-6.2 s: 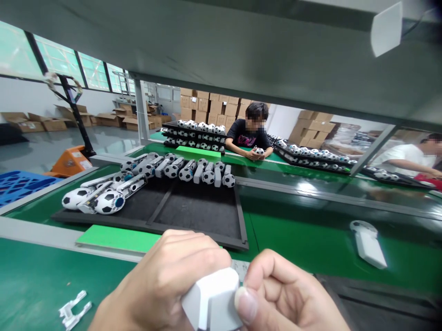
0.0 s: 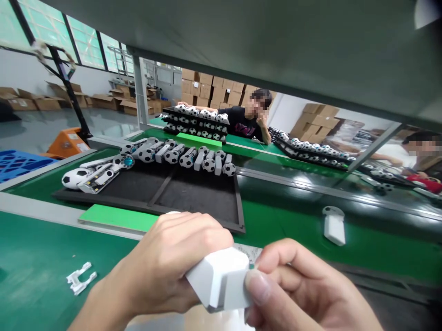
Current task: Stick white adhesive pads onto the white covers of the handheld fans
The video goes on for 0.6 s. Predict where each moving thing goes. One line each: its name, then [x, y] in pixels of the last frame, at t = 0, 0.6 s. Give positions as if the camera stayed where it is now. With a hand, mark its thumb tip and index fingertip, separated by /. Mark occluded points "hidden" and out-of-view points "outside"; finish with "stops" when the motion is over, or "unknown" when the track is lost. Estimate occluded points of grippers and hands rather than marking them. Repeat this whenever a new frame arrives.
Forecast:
right hand: [242, 268]/[256, 286] [246, 279]/[259, 286]

